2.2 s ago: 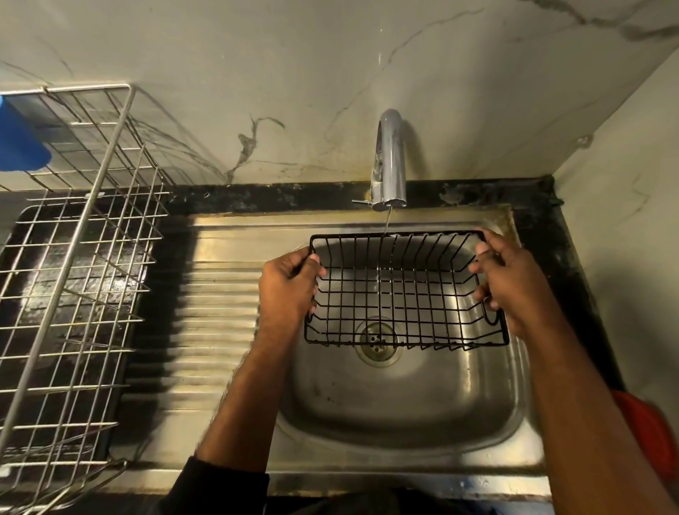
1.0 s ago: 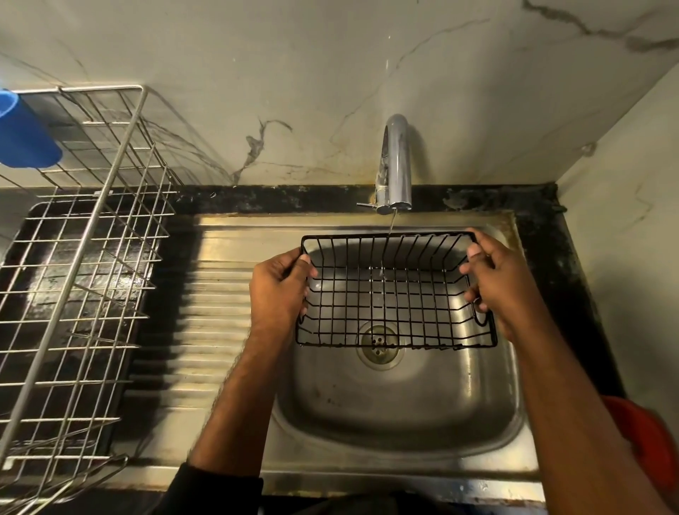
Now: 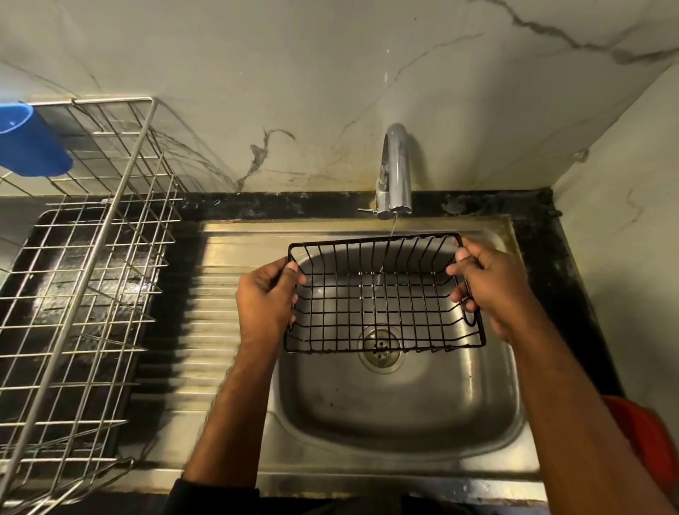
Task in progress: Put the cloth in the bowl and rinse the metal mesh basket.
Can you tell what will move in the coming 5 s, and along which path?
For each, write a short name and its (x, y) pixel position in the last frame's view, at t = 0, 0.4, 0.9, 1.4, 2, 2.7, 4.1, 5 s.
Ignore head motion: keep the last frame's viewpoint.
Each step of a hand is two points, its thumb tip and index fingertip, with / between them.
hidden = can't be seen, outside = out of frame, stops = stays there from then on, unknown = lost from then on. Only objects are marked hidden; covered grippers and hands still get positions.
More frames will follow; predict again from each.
black wire mesh basket: (381, 294) (380, 294) (376, 292) (372, 291) (372, 294) (364, 292) (333, 303) (316, 306)
left hand: (290, 265)/(300, 263) (290, 264)/(298, 261) (285, 266)/(295, 266) (279, 266)/(288, 268) (277, 266)/(288, 269) (268, 265)/(277, 266) (228, 281)/(243, 285) (214, 312)/(225, 308)
right hand: (460, 254)/(458, 234) (457, 256)/(454, 236) (451, 250)/(447, 232) (448, 249)/(445, 227) (449, 249)/(447, 230) (440, 246)/(440, 225) (409, 247)/(407, 223) (399, 234)/(384, 219)

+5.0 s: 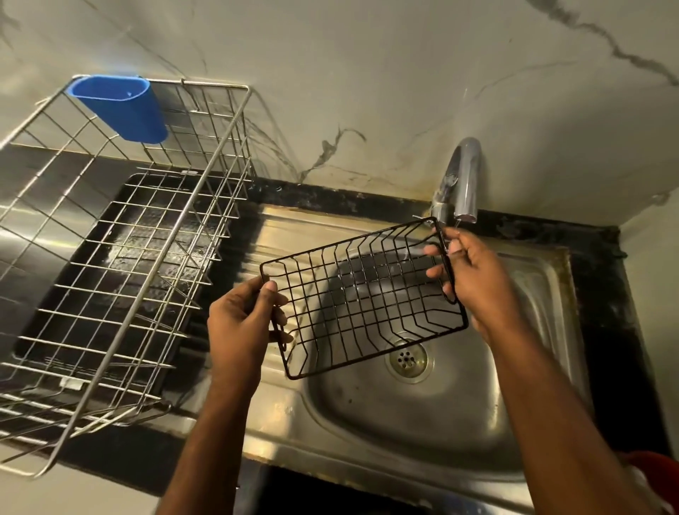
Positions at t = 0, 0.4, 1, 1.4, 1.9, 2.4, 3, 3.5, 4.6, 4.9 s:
black wire mesh basket: (363, 297) (378, 297) (424, 303) (448, 297) (457, 306) (465, 298) (461, 289) (456, 286) (457, 284) (451, 282)
left hand: (271, 283)/(280, 283) (284, 285)/(296, 289) (327, 275)/(335, 276) (350, 264)/(354, 275) (378, 271)/(366, 273) (386, 256)/(384, 255) (383, 251)/(377, 249) (378, 250)/(377, 247) (374, 251)/(374, 250) (368, 249)/(367, 248)
right hand: (455, 243)/(441, 227) (469, 242)/(455, 228) (513, 257)/(522, 219) (542, 289)/(544, 276) (578, 290)/(566, 266) (557, 285)/(558, 274) (549, 278)/(552, 266) (545, 275)/(547, 263) (549, 277)/(547, 263) (543, 275)/(542, 261)

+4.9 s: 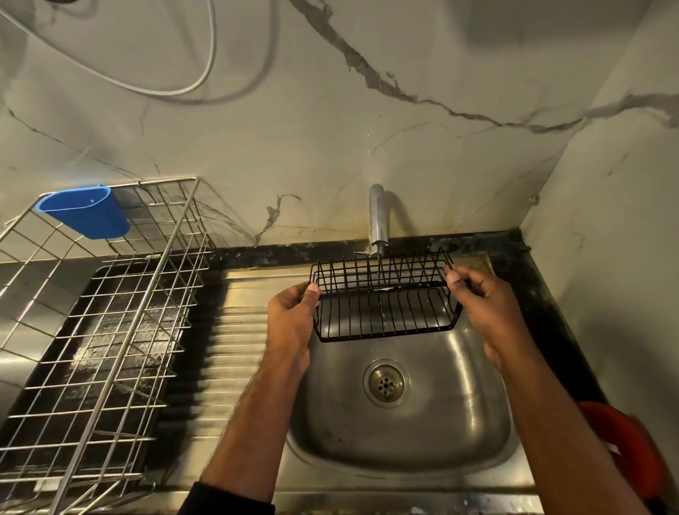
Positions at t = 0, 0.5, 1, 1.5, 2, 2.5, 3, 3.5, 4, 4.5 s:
black wire mesh basket: (385, 296) (378, 297) (368, 299) (361, 300) (344, 306) (335, 307) (320, 309) (312, 307) (332, 305) (378, 337)
left hand: (313, 285)/(314, 285) (305, 287)/(304, 287) (294, 289)/(296, 288) (288, 288)/(290, 288) (269, 299)/(275, 298) (263, 304)/(265, 301) (254, 315)/(255, 313) (244, 322)/(248, 316) (263, 317)/(266, 312) (294, 290)/(299, 295)
right hand: (448, 273)/(448, 263) (441, 276)/(441, 264) (434, 277)/(433, 264) (428, 278)/(427, 265) (411, 281)/(409, 271) (401, 283)/(400, 272) (388, 283)/(384, 271) (378, 285)/(376, 273) (399, 286)/(398, 274) (453, 283)/(437, 297)

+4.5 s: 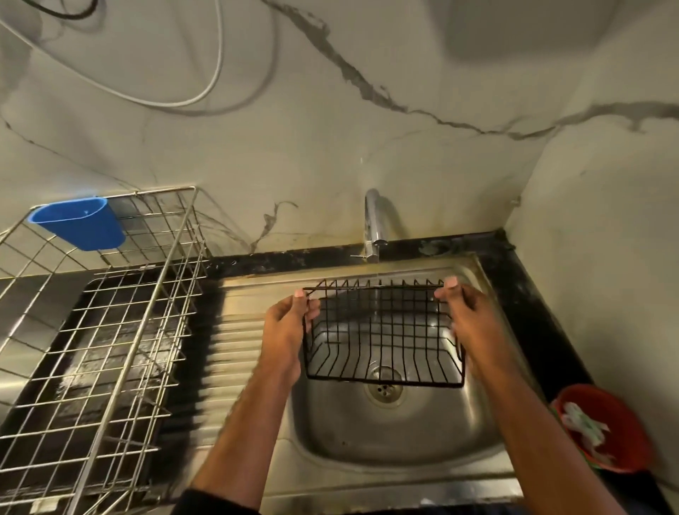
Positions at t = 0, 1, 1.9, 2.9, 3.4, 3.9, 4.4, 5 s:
black wire mesh basket: (383, 332) (383, 313) (386, 308) (388, 309) (407, 327) (417, 329) (401, 320) (386, 304)
left hand: (299, 291)/(303, 297) (340, 321)/(342, 323) (326, 329)/(331, 324) (322, 329)/(329, 325) (339, 329)/(345, 332) (328, 315)/(345, 320) (349, 359)/(337, 318) (330, 352)/(341, 331)
right hand: (452, 277)/(436, 291) (394, 275)/(399, 252) (388, 280)/(392, 254) (390, 275)/(396, 250) (427, 264)/(422, 273) (525, 272)/(496, 289) (473, 275)/(455, 298) (450, 293)/(439, 309)

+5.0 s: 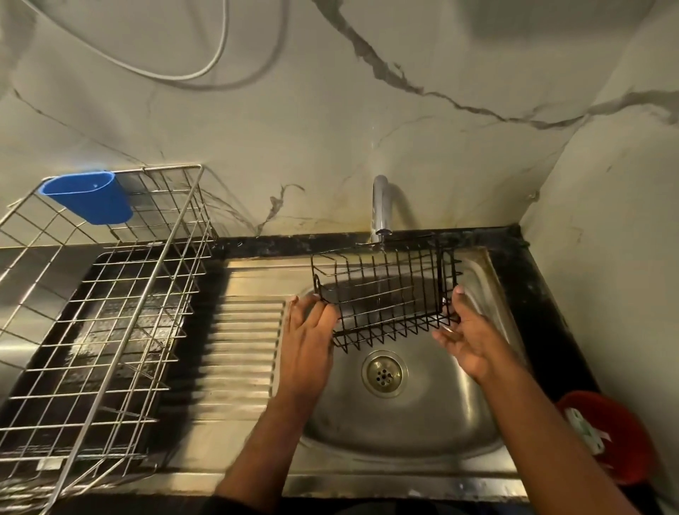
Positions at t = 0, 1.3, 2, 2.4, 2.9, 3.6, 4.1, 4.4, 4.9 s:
black wire mesh basket: (386, 295) (382, 300) (379, 325) (382, 319) (388, 311) (382, 301) (389, 321) (359, 320) (353, 314)
left hand: (326, 340)/(338, 319) (354, 308)/(365, 281) (364, 305)/(370, 276) (359, 291)/(341, 276) (347, 271)/(343, 275) (357, 279)/(353, 275) (381, 323)/(362, 327) (388, 368)/(366, 363) (370, 394)/(352, 386)
right hand: (453, 289)/(442, 304) (409, 296)/(420, 285) (420, 296)/(429, 283) (410, 287)/(411, 291) (399, 288)/(408, 299) (413, 273)/(410, 276) (427, 314)/(426, 302) (444, 292)/(433, 295) (417, 332)/(405, 328)

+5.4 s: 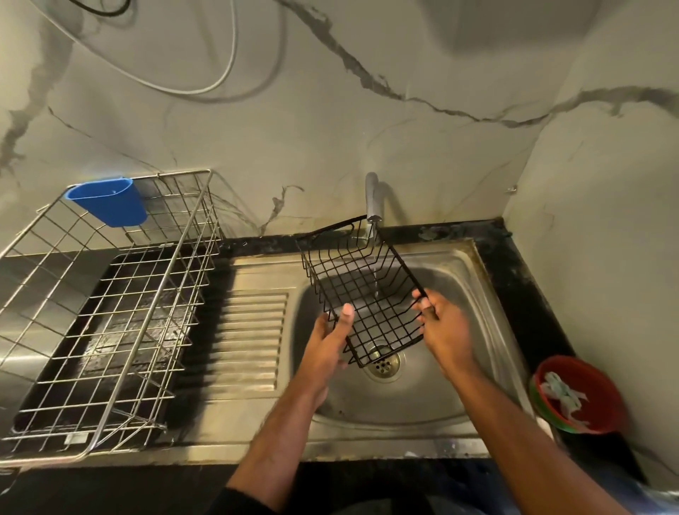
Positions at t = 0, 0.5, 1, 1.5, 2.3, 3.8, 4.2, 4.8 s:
black wire mesh basket: (363, 291) (365, 303) (365, 292) (369, 300) (376, 299) (341, 296) (341, 295) (339, 304)
left hand: (353, 306)/(334, 311) (345, 324)/(351, 330) (335, 301)/(339, 308) (336, 302)/(340, 316) (339, 305)/(343, 314) (316, 311)/(313, 300) (314, 311)/(310, 301) (314, 327)/(307, 307)
right hand: (424, 300)/(420, 288) (419, 283)/(416, 299) (393, 252)/(383, 253) (368, 235)/(358, 236) (375, 237)/(370, 243) (351, 223)/(358, 246) (378, 220)/(368, 231) (368, 277)/(365, 289)

